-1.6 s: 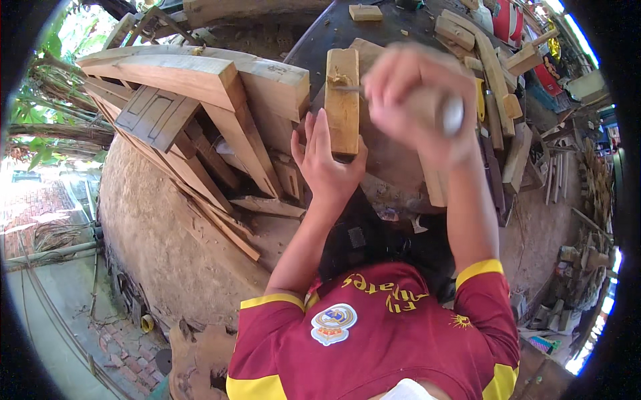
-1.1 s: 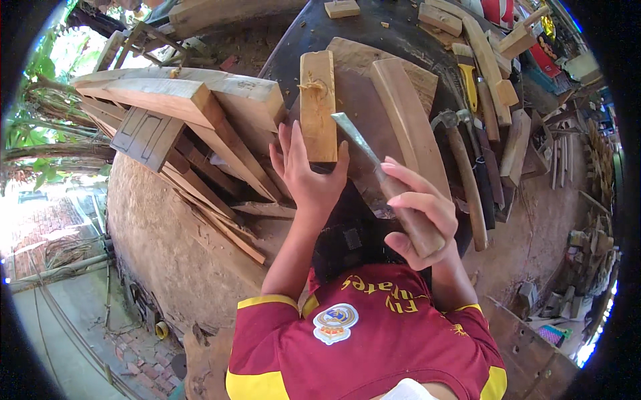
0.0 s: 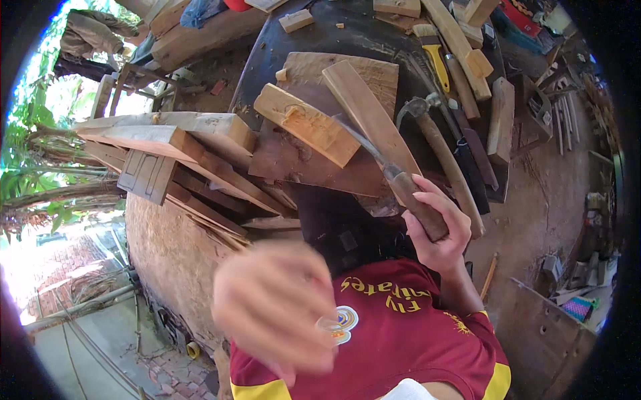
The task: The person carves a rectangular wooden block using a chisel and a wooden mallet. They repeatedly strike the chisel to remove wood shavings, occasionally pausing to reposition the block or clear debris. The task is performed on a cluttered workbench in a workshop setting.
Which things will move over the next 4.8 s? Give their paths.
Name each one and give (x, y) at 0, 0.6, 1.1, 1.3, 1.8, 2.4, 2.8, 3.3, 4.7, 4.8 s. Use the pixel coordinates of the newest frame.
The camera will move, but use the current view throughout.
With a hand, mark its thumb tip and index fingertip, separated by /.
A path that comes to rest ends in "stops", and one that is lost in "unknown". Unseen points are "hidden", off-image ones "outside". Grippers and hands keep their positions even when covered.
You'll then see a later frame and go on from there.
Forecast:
wood-handled chisel: (396, 177) (386, 174) (353, 150) (351, 151) (382, 167) (392, 168) (392, 153) (392, 167) (434, 170) (446, 177)
short, partly carved wooden block: (306, 125) (306, 125) (306, 125) (306, 125) (306, 125) (306, 125) (306, 125) (283, 138) (303, 145) (310, 152)
left hand: (293, 375)/(320, 355) outside (253, 391)/(258, 386) outside (326, 174)/(320, 154) (260, 399)/outside (265, 390)/(269, 383) (314, 180)/(255, 157) (284, 169)/(289, 134) (287, 167)/(299, 131)
right hand: (412, 216)/(421, 193) (406, 216)/(410, 201) (358, 196)/(353, 163) (359, 195)/(351, 158) (396, 206)/(403, 178) (410, 208)/(418, 180) (414, 186)/(427, 168) (421, 192)/(440, 172) (473, 197)/(508, 160) (490, 202)/(515, 159)

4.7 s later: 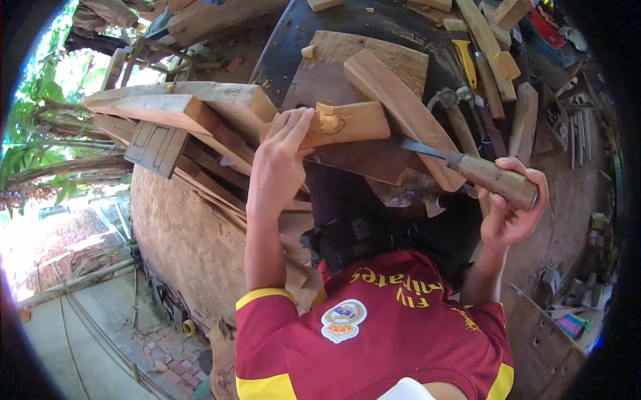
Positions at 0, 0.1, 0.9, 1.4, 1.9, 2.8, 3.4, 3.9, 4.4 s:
wood-handled chisel: (461, 164) (472, 173) (471, 203) (489, 208) (457, 166) (447, 140) (449, 134) (451, 123) (447, 127)
long wooden block mallet: (406, 115) (406, 115) (406, 115) (406, 115) (406, 115) (399, 101) (507, 154) (599, 207) (576, 173)
left hand: (303, 148)/(313, 111) (307, 146)/(324, 109) (406, 191)/(412, 174) (397, 177)/(413, 159) (467, 184)/(493, 135) (470, 147)/(466, 131) (470, 141)/(463, 125) (478, 128)/(466, 116) (474, 139)/(466, 124)
right hand: (498, 196)/(532, 163) (513, 202)/(539, 163) (497, 236)/(525, 207) (520, 251)/(550, 224) (492, 202)/(524, 171) (438, 163)/(445, 132) (497, 203)/(483, 162) (547, 215)/(578, 205) (534, 211)/(565, 198)

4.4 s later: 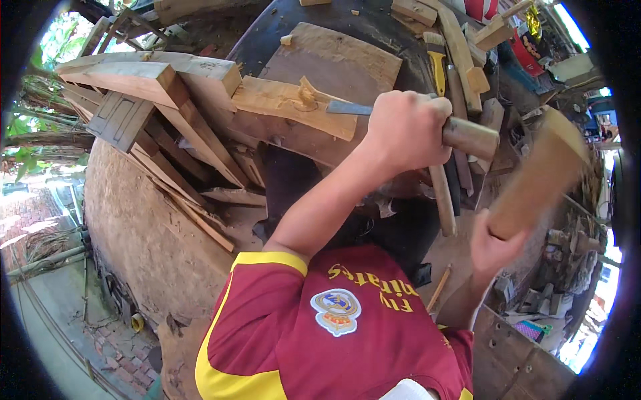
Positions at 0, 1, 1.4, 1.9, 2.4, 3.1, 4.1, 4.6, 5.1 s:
wood-handled chisel: (413, 122) (413, 123) (413, 111) (415, 98) (414, 110) (412, 112) (407, 119) stops
long wooden block mallet: (538, 175) (565, 256) (578, 254) (515, 144) (510, 147) (552, 226) (547, 247) (536, 233) (527, 213)
left hand: (438, 137)/(432, 121) (439, 133)/(433, 119) (440, 119)/(427, 104) (445, 112)/(435, 96) (438, 126)/(432, 110) (437, 124)/(432, 109) (431, 132)/(428, 119) (431, 134)/(429, 119) (428, 129)/(422, 119)
right hand: (492, 212)/(525, 201) (554, 235)/(566, 243) (563, 236)/(587, 251) (513, 190)/(553, 183) (481, 194)/(514, 175) (516, 210)/(543, 220) (481, 202)/(523, 206) (496, 207)/(525, 217) (476, 202)/(510, 213)

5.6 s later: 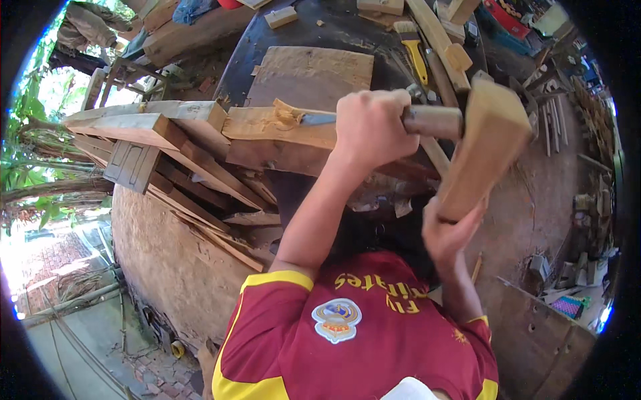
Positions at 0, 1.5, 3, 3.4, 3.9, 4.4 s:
wood-handled chisel: (381, 119) (382, 123) (363, 226) (270, 176) (258, 162) (292, 171)
long wooden block mallet: (483, 150) (489, 149) (364, 71) (357, 120) (361, 114) (361, 95)
left hand: (408, 120)/(398, 112) (409, 132)/(403, 119) (383, 248)/(382, 232) (282, 163)/(274, 162) (272, 145)/(264, 154) (307, 162)/(299, 159)
right hand: (441, 216)/(431, 198) (466, 197)/(499, 180) (357, 125)/(364, 87) (354, 188)/(362, 136) (361, 178)/(363, 128) (357, 153)/(361, 112)

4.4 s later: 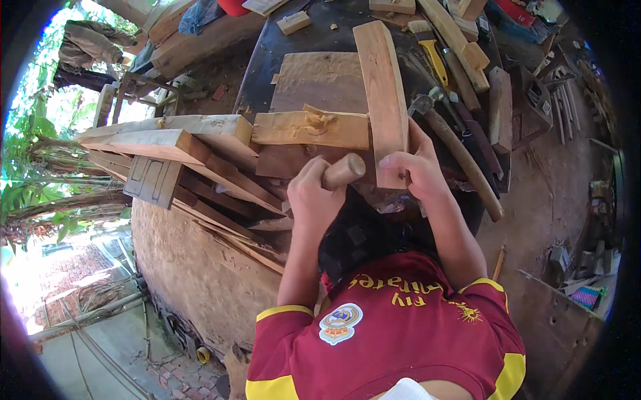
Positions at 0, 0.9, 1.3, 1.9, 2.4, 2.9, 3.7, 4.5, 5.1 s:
wood-handled chisel: (320, 182) (425, 135) (414, 113) (409, 89) (412, 88) (410, 93) (403, 97) (404, 91) (406, 102)
long wooden block mallet: (384, 102) (503, 148) (552, 172) (590, 187) (599, 199) (557, 165) (523, 88) (579, 163) (563, 169)
left hand: (335, 171)/(327, 169) (450, 145)/(448, 130) (439, 115)/(432, 104) (438, 89)/(423, 81) (443, 90)/(432, 77) (448, 91)/(433, 74) (438, 101)/(428, 89) (438, 97)/(427, 86) (435, 111)/(430, 101)
right hand: (384, 161)/(384, 118) (466, 204)/(486, 164) (515, 216)/(536, 175) (582, 162)/(605, 176) (576, 169)/(598, 177) (521, 182)/(546, 169) (516, 140)/(540, 116) (548, 146)/(559, 141) (543, 162)/(547, 158)

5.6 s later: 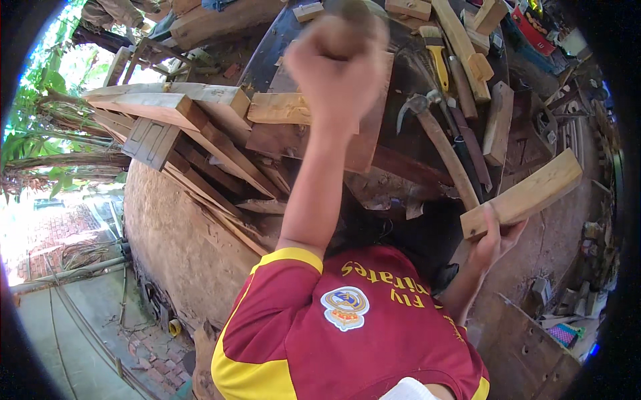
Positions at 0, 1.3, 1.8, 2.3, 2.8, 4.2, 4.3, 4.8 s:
wood-handled chisel: (340, 42) (396, 102) (384, 109) (398, 108) (390, 94) (370, 102) (393, 104) (398, 80)
long wooden block mallet: (523, 196) (572, 246) (536, 150) (551, 218) (587, 241) (486, 175) (502, 187) (569, 220)
left hand: (372, 28)/(357, 50) (432, 106)/(421, 99) (422, 118)/(413, 108) (433, 116)/(423, 107) (426, 91)/(415, 83) (410, 109)/(400, 101) (426, 112)/(417, 104) (438, 82)/(427, 73)
right hand: (491, 205)/(520, 198) (560, 223)/(573, 241) (495, 192)/(527, 181) (525, 217)/(550, 218) (586, 221)/(595, 232) (445, 208)/(472, 190) (465, 209)/(490, 196) (540, 205)/(562, 209)

